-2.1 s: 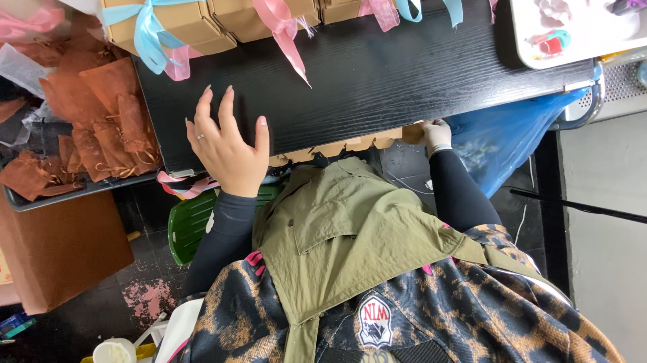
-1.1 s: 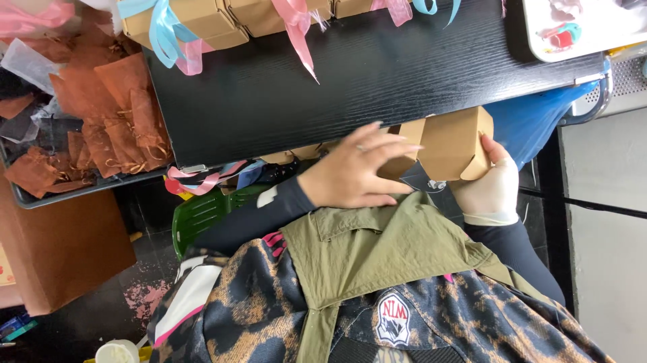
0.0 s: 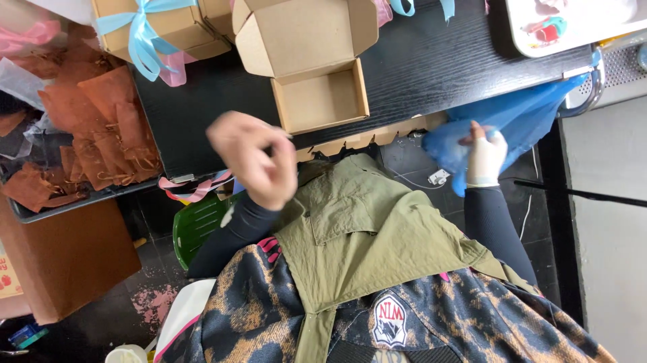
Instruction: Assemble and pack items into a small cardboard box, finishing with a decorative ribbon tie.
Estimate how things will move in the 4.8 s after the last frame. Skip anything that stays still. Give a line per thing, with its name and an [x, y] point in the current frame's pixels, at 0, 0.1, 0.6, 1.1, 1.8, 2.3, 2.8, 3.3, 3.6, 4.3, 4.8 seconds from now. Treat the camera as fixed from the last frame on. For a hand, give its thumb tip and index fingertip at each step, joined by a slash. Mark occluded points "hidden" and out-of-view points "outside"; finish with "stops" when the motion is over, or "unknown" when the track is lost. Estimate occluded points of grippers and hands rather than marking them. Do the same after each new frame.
blue plastic bag: [495, 126] [496, 126] [509, 123] [507, 119] [516, 120] [512, 116] [511, 107] [496, 117] [493, 122] [486, 124] [486, 124]
clump of shredded paper filler: hidden hidden hidden hidden [441, 140] [429, 153] [476, 133] [582, 114] [582, 106] [422, 155] [380, 135]
left hand: [286, 134]/[282, 135] [351, 172]/[352, 169] [419, 161]/[421, 142] [416, 158]/[417, 132] [418, 162]/[418, 141] [413, 165]/[410, 152] [419, 156]/[411, 159] [419, 161]/[409, 161] [412, 151]/[402, 149] [398, 127]/[425, 146] [313, 95]/[363, 70]
right hand: [477, 123]/[477, 127] [466, 120]/[459, 129] [463, 110]/[444, 114] [420, 143]/[430, 127] [459, 121]/[453, 114] [431, 163]/[425, 141] [483, 127]/[471, 122] [601, 107]/[584, 108] [603, 108]/[564, 107] [413, 148]/[415, 115] [333, 207]/[325, 153]

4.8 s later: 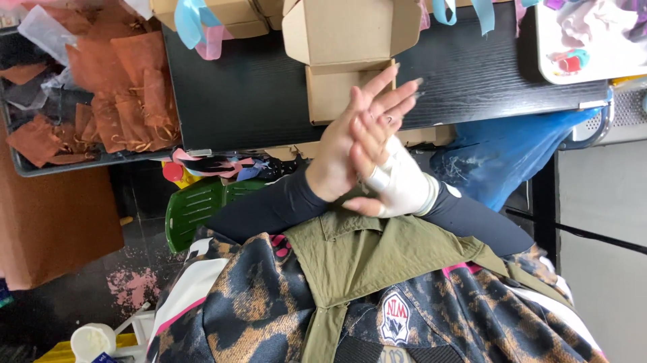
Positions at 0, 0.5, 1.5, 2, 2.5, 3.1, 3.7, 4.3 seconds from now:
clump of shredded paper filler: [406, 137] [369, 112] [336, 94] [344, 88] [344, 90] [341, 89] [348, 92] [348, 92]
left hand: [345, 88]/[396, 70] [360, 104]/[377, 100] [345, 142]/[319, 117] [352, 132]/[331, 100] [338, 129]/[321, 98] [350, 138]/[326, 106] [343, 136]/[331, 96] [339, 125]/[321, 76]
right hand: [347, 203]/[352, 147] [379, 109]/[388, 53] [345, 148]/[355, 105] [344, 144]/[350, 106] [354, 129]/[364, 92] [344, 133]/[357, 105] [458, 66]/[465, 70] [583, 44]/[598, 43]

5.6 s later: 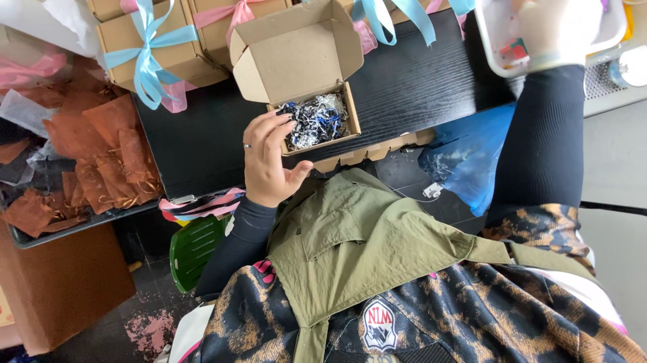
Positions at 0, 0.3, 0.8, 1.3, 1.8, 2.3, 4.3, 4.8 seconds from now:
blue heart-shaped piece: hidden [476, 46] [361, 187] [350, 173] [338, 165] [316, 168] [247, 134] [249, 131]
pale pink wiping cloth: hidden hidden [389, 174] [354, 160] [364, 164] [363, 159] hidden hidden
left hand: [315, 161]/[291, 123] [290, 147]/[287, 141] [351, 196]/[365, 165] [346, 183]/[340, 148] [348, 183]/[341, 136] [333, 182]/[315, 145] [264, 142]/[246, 123] [263, 143]/[245, 118]
right hand: [529, 10]/[534, 11] [459, 69]/[487, 34] [382, 199]/[352, 162] [360, 175]/[351, 140] [354, 169]/[357, 158] [367, 166]/[353, 149] outside unknown

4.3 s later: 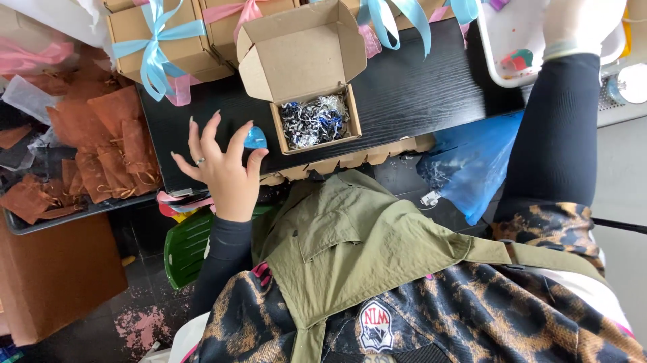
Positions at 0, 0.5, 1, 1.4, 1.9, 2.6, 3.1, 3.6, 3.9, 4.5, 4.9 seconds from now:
purple polka-dot heart: hidden hidden hidden [390, 181] [366, 174] [337, 184] [307, 199] [349, 191] [335, 182] [237, 151] [239, 146]
pale pink wiping cloth: hidden hidden hidden [420, 164] [399, 127] [365, 178] [357, 190] [366, 202] [373, 179] [504, 97] [584, 47]
left hand: [270, 146]/[253, 127] [268, 147]/[252, 122] [270, 148]/[245, 121] [355, 179]/[358, 133] [361, 190]/[362, 135] [360, 200]/[337, 132] [343, 216]/[318, 161] [364, 224]/[365, 172] [349, 196]/[344, 156] [241, 157]/[225, 136] [244, 151]/[227, 134]

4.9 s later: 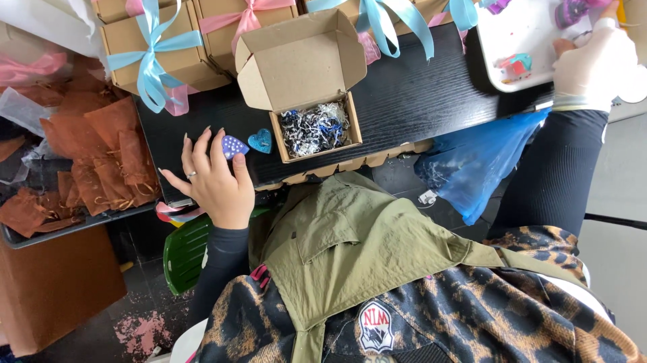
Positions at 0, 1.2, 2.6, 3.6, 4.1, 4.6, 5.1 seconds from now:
purple polka-dot heart: [234, 147] [220, 151] stops
purple and pink bell-shaped piece: hidden [342, 199] [321, 178] [334, 198] [254, 181] [205, 168] [212, 159]
pale pink wiping cloth: [581, 40] hidden [346, 168] [357, 186] [516, 9] stops
left hand: [239, 151]/[222, 134] [337, 209]/[361, 172] [342, 184]/[326, 142] [345, 209]/[352, 170] [285, 184]/[258, 151] [231, 168]/[204, 147] [189, 142]/[150, 122]
right hand: [560, 50]/[593, 29] [371, 220]/[342, 185] [348, 197]/[345, 191] [352, 195]/[327, 154] [486, 67]/outside [402, 91]/[419, 54] [410, 81]/[416, 64]

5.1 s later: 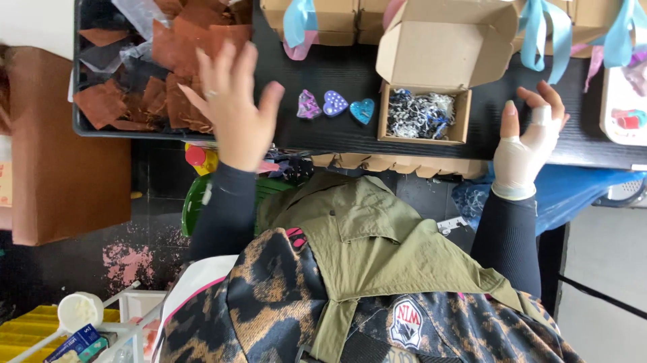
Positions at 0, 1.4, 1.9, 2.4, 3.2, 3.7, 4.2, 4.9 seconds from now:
sheer grey organza pouch: [139, 14] [162, 25] [108, 4] [145, 54] [119, 34] [283, 83] [366, 108] [194, 54]
sheer grey organza pouch: [133, 52] [133, 52] [133, 52] [154, 62] [144, 59] [315, 124] [393, 140] [400, 150]
left hand: [280, 85]/[253, 51] [175, 25]/[177, 44] [97, 11]/[94, 5] [128, 49]/[126, 37] [85, 20]/[96, 27] [250, 78]/[263, 85] [332, 98]/[340, 106] [186, 35]/[177, 38]
right hand: [507, 108]/[519, 95] [492, 109]/[501, 101] [506, 111]/[513, 102] [508, 110]/[514, 101] [487, 110]/[493, 104] [437, 147]/[447, 140] [398, 147]/[409, 142] [422, 147]/[429, 141]

